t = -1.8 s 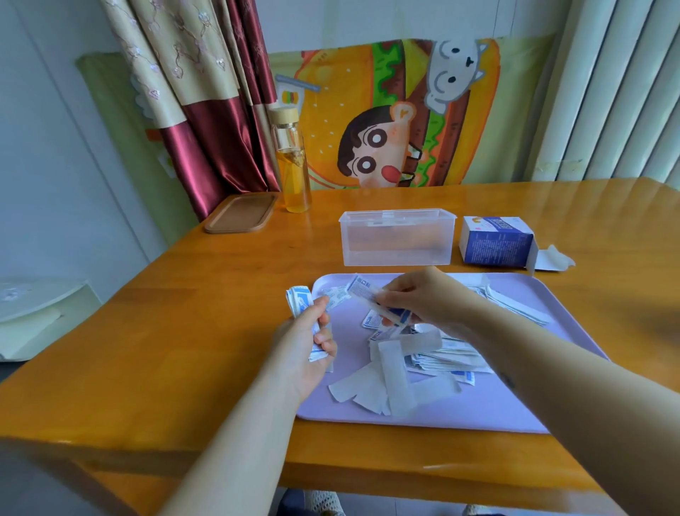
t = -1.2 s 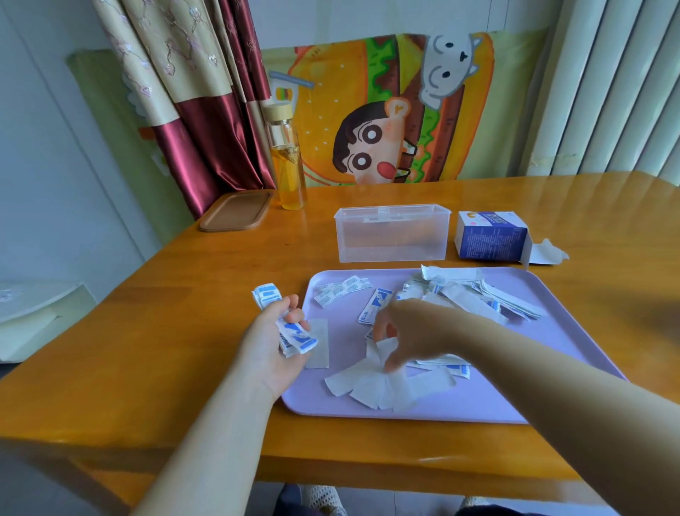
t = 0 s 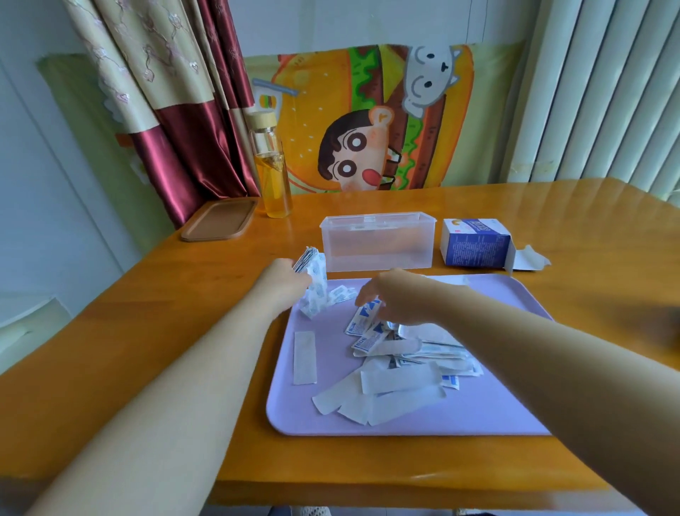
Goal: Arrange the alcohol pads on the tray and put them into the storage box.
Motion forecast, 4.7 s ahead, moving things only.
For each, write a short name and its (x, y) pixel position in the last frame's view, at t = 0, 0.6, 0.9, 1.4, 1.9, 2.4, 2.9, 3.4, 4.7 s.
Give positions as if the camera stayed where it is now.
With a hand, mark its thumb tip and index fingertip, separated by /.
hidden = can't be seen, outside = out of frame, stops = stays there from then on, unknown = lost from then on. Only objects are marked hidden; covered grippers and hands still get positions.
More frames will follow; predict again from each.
stack of blue-and-white alcohol pads: (304, 262) (315, 317) (323, 328) (325, 336) (319, 323) (298, 329) (327, 347) (364, 359) (317, 337)
left hand: (304, 278)/(302, 283) (323, 341)/(294, 329) (319, 354)/(304, 335) (305, 361)/(296, 348) (303, 332)/(300, 332) (315, 316)/(322, 312) (314, 302)/(350, 309) (384, 341)/(398, 334) (328, 299)/(342, 303)
right hand: (381, 303)/(352, 300) (374, 346)/(349, 312) (368, 342)/(350, 315) (381, 338)/(350, 322) (363, 343)/(358, 319) (369, 319)/(366, 321) (346, 313)/(336, 317) (362, 420)/(336, 291) (371, 311)/(372, 312)

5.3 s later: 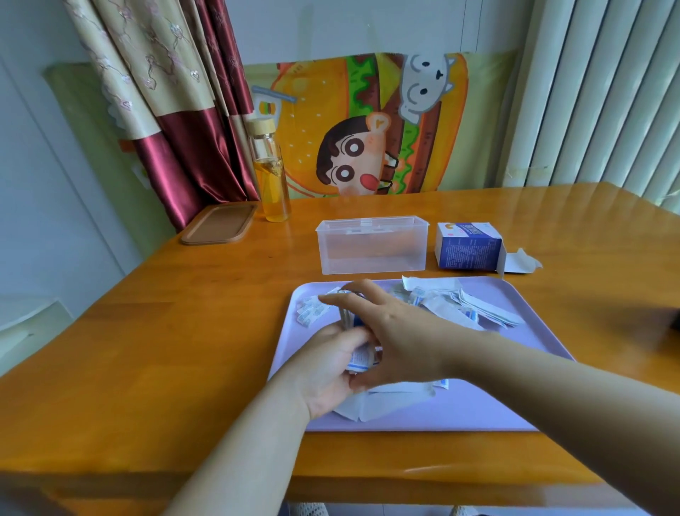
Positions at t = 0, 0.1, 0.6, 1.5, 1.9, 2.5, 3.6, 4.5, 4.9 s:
stack of blue-and-white alcohol pads: (358, 335) (357, 327) (366, 310) (355, 213) (353, 190) (329, 265) stops
white pad sachet: (331, 392) (331, 392) (331, 392) (331, 392) (331, 392) (331, 392) (331, 392) (359, 382) (355, 370)
white pad sachet: (390, 378) (390, 378) (390, 378) (390, 378) (390, 378) (390, 378) (390, 378) (407, 385) (420, 394)
left hand: (381, 329)/(397, 322) (386, 328)/(399, 324) (388, 311)/(397, 307) (363, 230)/(353, 217) (325, 232)/(335, 228) (320, 243)/(333, 240) (332, 260)/(339, 234) (369, 404)/(363, 349) (356, 386)/(353, 368)
right hand: (350, 384)/(319, 294) (353, 382)/(325, 303) (372, 281)/(346, 275) (346, 231)/(341, 233) (355, 193)/(356, 191) (337, 264)/(337, 263) (364, 251)/(358, 244) (417, 398)/(398, 375) (411, 409)/(403, 379)

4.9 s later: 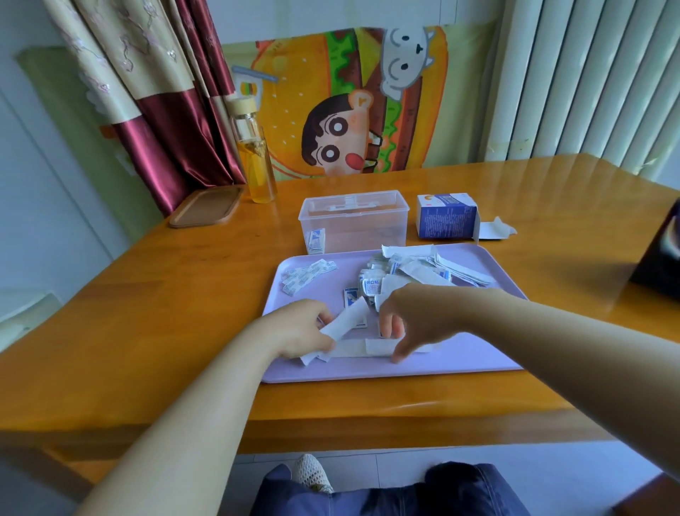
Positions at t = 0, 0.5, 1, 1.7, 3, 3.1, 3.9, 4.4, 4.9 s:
bunch of pale patterned pads: (306, 276) (306, 276) (306, 276) (306, 276) (306, 276) (306, 276) (306, 276) (316, 268) (318, 269)
white pad sachet: (395, 347) (401, 344) (405, 352) (376, 265) hidden hidden hidden hidden hidden
left hand: (337, 343)/(334, 328) (352, 340)/(334, 332) (352, 329)/(339, 334) (349, 341)/(334, 322) (333, 328)/(344, 282) (332, 322)/(345, 305) (316, 321)/(336, 301) (281, 271)/(297, 261) (316, 276)/(311, 257)
right hand: (386, 359)/(380, 335) (375, 353)/(367, 333) (377, 361)/(370, 335) (386, 268)/(399, 254) (330, 316)/(358, 331) (330, 341)/(350, 333) (341, 324)/(333, 317) (358, 279)/(346, 276) (356, 284)/(347, 282)

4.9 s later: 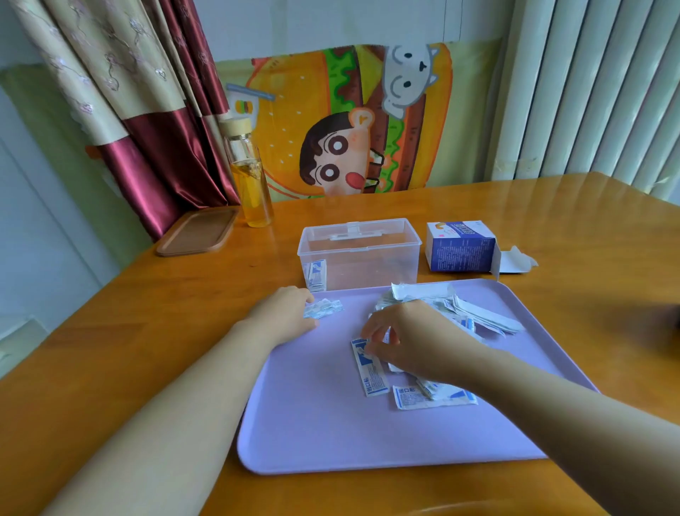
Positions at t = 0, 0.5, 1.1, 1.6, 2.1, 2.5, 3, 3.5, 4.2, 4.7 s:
bunch of pale patterned pads: (320, 309) (304, 322) (336, 392) (332, 411) (338, 403) (318, 250) (327, 185) (337, 255) (339, 280) (332, 279)
left hand: (318, 318)/(312, 294) (313, 327)/(299, 313) (337, 406)/(327, 392) (324, 411)/(339, 371) (327, 401)/(339, 381) (314, 263)/(318, 255) (327, 203)/(319, 171) (309, 235)/(321, 233) (308, 245)/(320, 249) (307, 246)/(320, 248)
right hand: (366, 339)/(355, 335) (366, 359)/(350, 348) (342, 397)/(343, 387) (348, 414)/(332, 390) (345, 396)/(332, 392) (313, 273)/(316, 274) (309, 202)/(307, 196) (332, 254)/(339, 251) (332, 274)/(345, 268) (332, 270)/(339, 270)

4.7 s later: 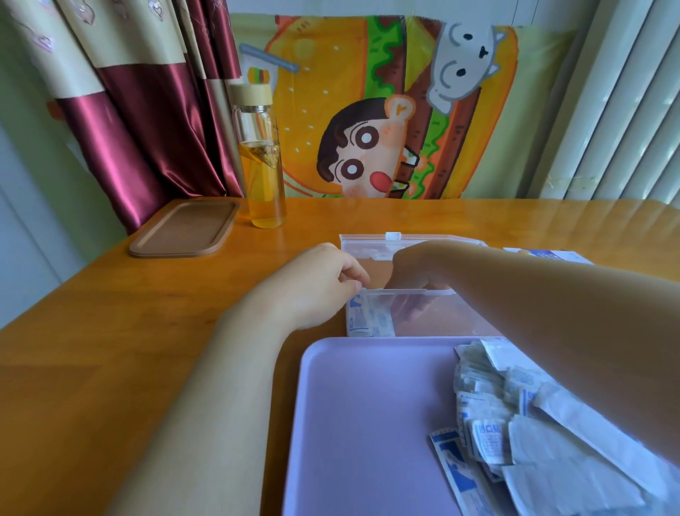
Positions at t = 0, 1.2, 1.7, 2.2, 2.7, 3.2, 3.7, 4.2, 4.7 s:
bunch of pale patterned pads: (378, 317) (396, 325) stops
stack of blue-and-white pad sachets: (460, 473) outside outside (466, 514) outside outside (439, 495) (434, 508) (445, 500)
pair of blue-and-white alcohol pads: hidden hidden hidden hidden hidden hidden (573, 415) (623, 385) outside
left hand: (359, 272)/(374, 276) outside/(541, 496) (469, 498)/(511, 479) outside/(456, 481) outside/(442, 490) outside (457, 458)/(486, 443) (455, 472)/(474, 446) (471, 455)/(487, 443)
right hand: (380, 304)/(389, 304) outside outside outside outside outside (585, 437)/(570, 384) (638, 393)/(641, 415) outside

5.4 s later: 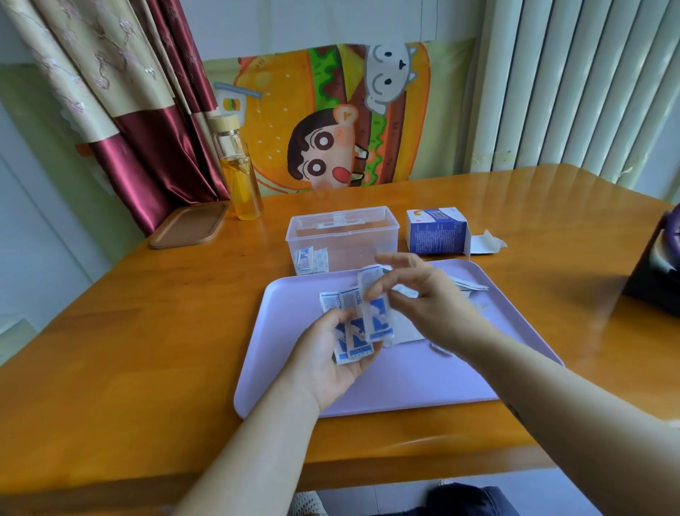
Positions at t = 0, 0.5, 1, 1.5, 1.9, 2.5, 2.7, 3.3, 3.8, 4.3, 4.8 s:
stack of blue-and-white pad sachets: (346, 326) (338, 331) (332, 333) (334, 334) (335, 334) (373, 356) (348, 340) (335, 336) (349, 312) (320, 334) (267, 327)
small bunch of blue-and-white pads: (459, 336) (459, 336) (457, 337) (450, 345) (444, 340) (403, 336) (374, 325) (398, 312) (390, 330) (348, 330) hidden
left hand: (358, 307)/(371, 302) (353, 309)/(364, 296) (343, 314)/(349, 301) (345, 314)/(350, 302) (346, 315)/(351, 302) (397, 314)/(409, 322) (377, 316)/(378, 315) (361, 318)/(362, 308) (365, 306)/(371, 303) (353, 312)/(354, 309) (278, 307)/(278, 299)
right hand: (378, 291)/(366, 299) (425, 294)/(409, 292) (464, 344)/(435, 329) (457, 344)/(446, 336) (465, 328)/(446, 333) (419, 317)/(405, 320) (408, 300)/(392, 289) (399, 299)/(389, 305) (381, 311)/(374, 319) (349, 300)/(343, 320) (359, 305)/(346, 300)

